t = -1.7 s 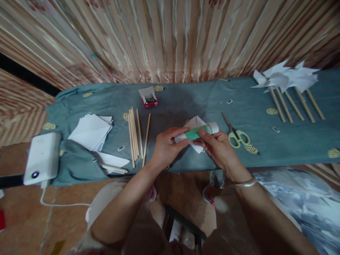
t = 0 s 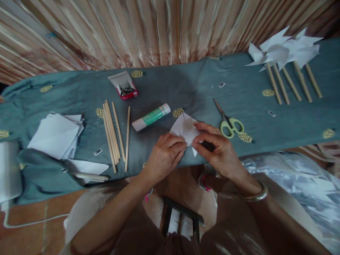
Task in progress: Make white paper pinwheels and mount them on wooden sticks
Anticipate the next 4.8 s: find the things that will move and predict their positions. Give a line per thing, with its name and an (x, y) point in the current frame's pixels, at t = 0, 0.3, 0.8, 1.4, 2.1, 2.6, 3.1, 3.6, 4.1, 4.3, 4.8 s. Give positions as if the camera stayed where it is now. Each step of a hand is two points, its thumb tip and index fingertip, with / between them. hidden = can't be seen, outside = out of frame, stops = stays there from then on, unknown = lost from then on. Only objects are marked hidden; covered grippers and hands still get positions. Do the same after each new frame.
white paper square folded into a pinwheel: (187, 133) (186, 132) (186, 131) (186, 132) (186, 132) (185, 131) (186, 132) (187, 133) (188, 135) (189, 136) (191, 140)
left hand: (187, 150)/(188, 147) (187, 151)/(192, 146) (186, 147)/(190, 145) (186, 144)/(191, 144) (185, 143)/(190, 143) (185, 145)/(189, 143) (186, 145)/(189, 143) (182, 144)/(184, 143) (194, 153)/(191, 145) (196, 156)/(194, 151) (189, 157)/(187, 156)
right hand: (194, 144)/(193, 145) (193, 141)/(191, 143) (193, 140)/(191, 142) (193, 140)/(191, 142) (195, 140)/(188, 137) (195, 143)/(185, 136) (197, 141)/(186, 136) (201, 134)/(198, 125) (203, 136)/(201, 130) (204, 137)/(202, 132) (213, 151)/(202, 146)

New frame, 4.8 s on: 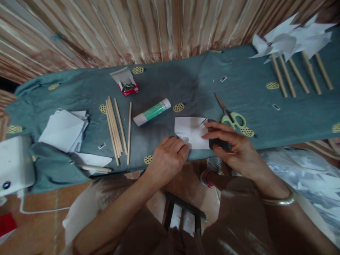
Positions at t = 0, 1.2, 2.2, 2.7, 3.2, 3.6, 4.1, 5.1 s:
left hand: (188, 151)/(187, 150) (191, 155)/(196, 147) (192, 153)/(195, 151) (192, 154)/(196, 151) (192, 153)/(195, 151) (192, 154)/(195, 152) (192, 153)/(192, 152) (186, 142)/(188, 139)
right hand: (213, 145)/(202, 140) (197, 140)/(195, 142) (195, 140)/(195, 140) (195, 140)/(194, 140) (197, 142)/(189, 139) (197, 144)/(189, 140) (193, 146)/(183, 139) (208, 131)/(201, 126)

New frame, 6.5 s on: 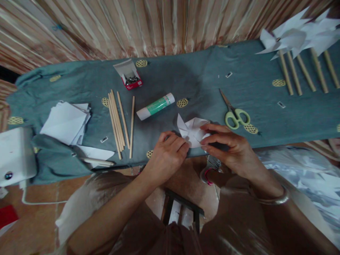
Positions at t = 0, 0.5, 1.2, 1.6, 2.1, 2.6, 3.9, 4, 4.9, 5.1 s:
left hand: (188, 147)/(188, 148) (190, 150)/(194, 143) (191, 151)/(193, 147) (191, 151)/(193, 146) (192, 151)/(194, 147) (191, 151)/(192, 148) (191, 147)/(189, 140) (194, 150)/(191, 143) (190, 151)/(188, 152) (189, 152)/(188, 152)
right hand: (204, 146)/(202, 146) (197, 137)/(196, 139) (195, 136)/(194, 137) (194, 137)/(194, 136) (195, 137)/(189, 139) (197, 143)/(187, 138) (209, 131)/(206, 121) (209, 133)/(205, 123) (208, 148)/(203, 144) (207, 149)/(204, 148)

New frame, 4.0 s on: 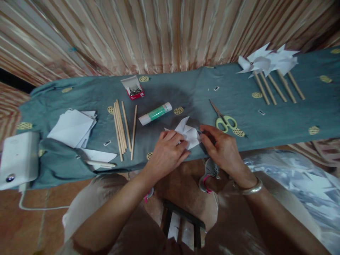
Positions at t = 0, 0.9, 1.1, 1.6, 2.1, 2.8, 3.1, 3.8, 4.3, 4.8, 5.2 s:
left hand: (190, 151)/(188, 145) (187, 152)/(185, 153) (186, 153)/(185, 153) (187, 154)/(193, 147) (189, 155)/(192, 151) stops
right hand: (202, 135)/(199, 127) (203, 149)/(198, 145) (202, 149)/(199, 149) (198, 144)/(196, 145) (196, 142)/(193, 143) (195, 141)/(192, 142) (195, 141)/(192, 143) (195, 142)/(190, 140) (195, 142)/(189, 141) (195, 146)/(186, 143) (201, 145)/(189, 139)

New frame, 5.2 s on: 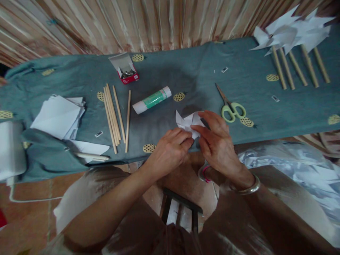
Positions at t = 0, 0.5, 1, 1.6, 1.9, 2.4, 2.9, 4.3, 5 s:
white paper square folded into a pinwheel: (189, 126) (188, 126) (187, 126) (188, 126) (190, 126) (189, 129) (197, 117) (133, 78) (47, 51)
left hand: (191, 145)/(192, 143) (192, 146)/(191, 146) (179, 132)/(183, 128) (178, 120)/(182, 119) (177, 120)/(181, 117) (176, 121)/(177, 106) (195, 121)/(194, 124) (139, 78)/(135, 78) (57, 54)/(52, 45)
right hand: (204, 136)/(190, 130) (194, 135)/(183, 131) (196, 136)/(182, 128) (203, 136)/(192, 124) (204, 130)/(207, 114) (205, 128)/(207, 112) (218, 114)/(225, 97) (199, 104)/(196, 95) (119, 62)/(121, 68)

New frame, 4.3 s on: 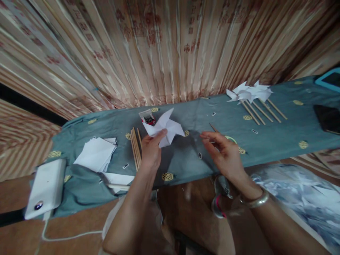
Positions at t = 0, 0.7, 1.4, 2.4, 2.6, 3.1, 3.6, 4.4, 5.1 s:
white paper square folded into a pinwheel: (164, 129) (120, 118) (122, 118) (126, 118) (127, 118) (128, 118) (127, 118) (172, 136) (187, 139)
left hand: (169, 130)/(164, 128) (123, 119)/(123, 116) (126, 117)/(126, 117) (129, 118)/(127, 114) (130, 118)/(128, 114) (131, 118)/(131, 116) (130, 117)/(130, 115) (175, 137)/(171, 135) (192, 141)/(188, 140)
right hand: (204, 141)/(201, 135) (147, 115)/(147, 117) (146, 117)/(145, 117) (145, 120)/(145, 117) (146, 119)/(145, 116) (144, 119)/(145, 116) (145, 117)/(144, 116) (201, 146)/(201, 149) (208, 150)/(203, 149)

